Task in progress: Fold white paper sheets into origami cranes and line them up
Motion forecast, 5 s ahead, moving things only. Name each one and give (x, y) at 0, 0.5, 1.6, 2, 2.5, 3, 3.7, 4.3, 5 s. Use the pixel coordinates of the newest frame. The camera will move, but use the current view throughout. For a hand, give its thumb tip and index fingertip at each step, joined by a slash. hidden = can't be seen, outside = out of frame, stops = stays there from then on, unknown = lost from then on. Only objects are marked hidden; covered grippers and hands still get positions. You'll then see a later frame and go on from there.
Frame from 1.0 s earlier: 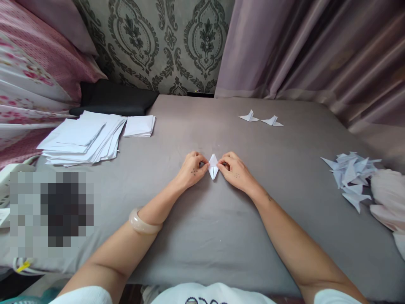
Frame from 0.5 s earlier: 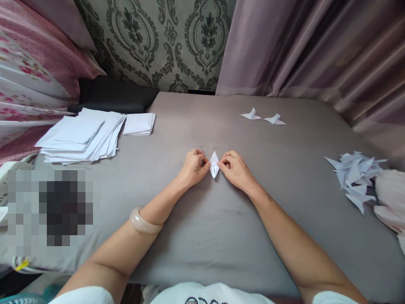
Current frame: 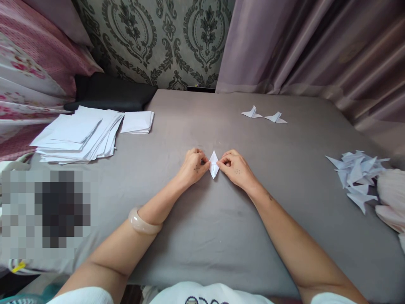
partly folded white paper crane: (214, 165) (214, 165) (213, 165) (214, 165) (214, 165) (217, 151) (225, 158) (222, 164) (221, 168)
left hand: (208, 163)/(207, 165) (209, 167)/(215, 168) (205, 170)/(212, 170) (205, 167)/(212, 168) (209, 163)/(208, 165) (213, 158)/(212, 157) (220, 166)/(218, 161) (219, 163)/(217, 156) (222, 169)/(222, 159)
right hand: (218, 163)/(220, 167) (220, 166)/(212, 165) (223, 172)/(213, 168) (222, 171)/(215, 171) (230, 165)/(222, 161) (226, 160)/(228, 154) (231, 160)/(228, 160) (229, 162)/(224, 163) (224, 167)/(220, 165)

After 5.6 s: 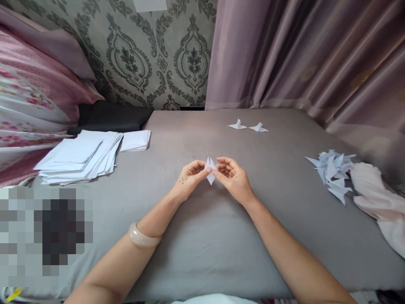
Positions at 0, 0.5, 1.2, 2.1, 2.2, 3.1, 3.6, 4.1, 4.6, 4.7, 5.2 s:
partly folded white paper crane: (211, 170) (209, 172) (213, 179) (210, 169) (207, 167) (211, 168) (212, 170) (212, 173) (213, 179) stops
left hand: (211, 170)/(211, 168) (213, 169)/(212, 171) (219, 176)/(215, 177) (215, 170)/(211, 173) (213, 167)/(209, 171) (209, 165)/(208, 168) (212, 168)/(210, 171) (213, 170)/(209, 174) (211, 175)/(208, 182) (211, 176)/(207, 182) (212, 177)/(215, 176)
right hand: (213, 172)/(217, 161) (212, 173)/(214, 165) (216, 170)/(215, 171) (219, 166)/(215, 163) (214, 170)/(212, 167) (215, 169)/(214, 168) (216, 169)/(216, 172) (216, 167)/(215, 175) (214, 174)/(216, 181) (213, 175)/(217, 182) (215, 177)/(212, 173)

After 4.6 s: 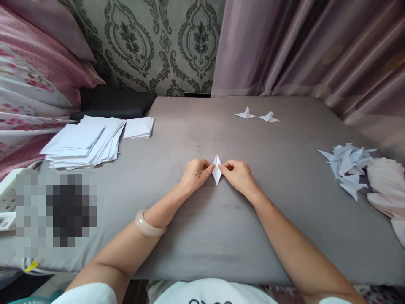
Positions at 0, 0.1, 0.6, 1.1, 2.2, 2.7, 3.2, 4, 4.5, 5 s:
left hand: (216, 165)/(212, 172) (215, 166)/(211, 172) (216, 168)/(219, 166) (207, 173)/(215, 170) (213, 167)/(211, 171) (213, 168)/(210, 171) (212, 168)/(210, 169) (208, 174)/(213, 174) (209, 175)/(212, 174) (211, 176)/(217, 172)
right hand: (218, 165)/(220, 171) (218, 166)/(221, 173) (220, 168)/(216, 163) (223, 170)/(219, 171) (222, 168)/(222, 173) (221, 169)/(222, 173) (222, 170)/(222, 171) (225, 170)/(222, 171) (222, 170)/(218, 171) (223, 170)/(217, 168)

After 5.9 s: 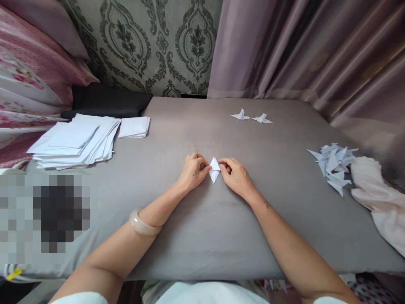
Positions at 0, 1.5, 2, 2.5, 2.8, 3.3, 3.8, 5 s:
partly folded white paper crane: (215, 170) (215, 164) (217, 161) (215, 167) stops
left hand: (210, 167)/(209, 167) (218, 167)/(215, 167) (218, 165)/(215, 163) (211, 168)/(212, 169) (210, 173)/(212, 173) (210, 169)/(208, 172) (210, 170)/(207, 173) (199, 178)/(209, 175)
right hand: (222, 166)/(218, 164) (220, 166)/(223, 155) (222, 163)/(223, 162) (223, 169)/(216, 170) (219, 174)/(216, 174) (219, 169)/(220, 175) (218, 170)/(219, 174) (219, 180)/(211, 174)

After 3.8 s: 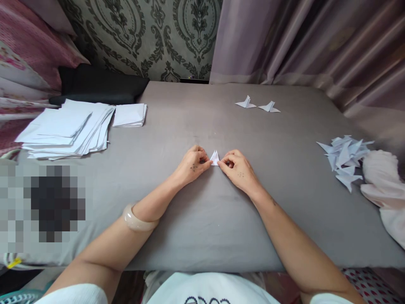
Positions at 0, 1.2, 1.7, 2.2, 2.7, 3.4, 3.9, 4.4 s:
left hand: (211, 162)/(208, 165) (199, 171)/(210, 168) (214, 172)/(219, 163) (218, 170)/(217, 168) (211, 166)/(212, 158) (211, 165)/(215, 161) (215, 166)/(217, 162) (212, 165)/(215, 165)
right hand: (220, 163)/(221, 167) (221, 173)/(212, 167) (223, 174)/(214, 169) (227, 175)/(219, 175) (226, 163)/(221, 159) (219, 166)/(219, 159) (220, 166)/(220, 159) (223, 167)/(217, 167)

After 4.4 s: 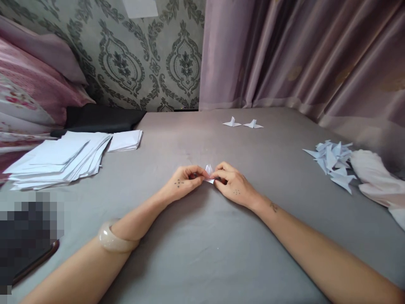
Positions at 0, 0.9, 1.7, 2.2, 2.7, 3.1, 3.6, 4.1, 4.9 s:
left hand: (204, 178)/(208, 178) (202, 174)/(205, 172) (206, 176)/(206, 178) (205, 174)/(199, 177) (205, 177)/(202, 180) (203, 175)/(203, 175) (206, 175)/(204, 168) (210, 171)/(208, 173) (209, 172)/(208, 175)
right hand: (217, 180)/(210, 180) (219, 183)/(208, 185) (213, 177)/(208, 178) (210, 174)/(217, 178) (213, 175)/(210, 177) (216, 175)/(210, 175) (225, 170)/(217, 163) (218, 174)/(212, 171) (215, 172)/(211, 171)

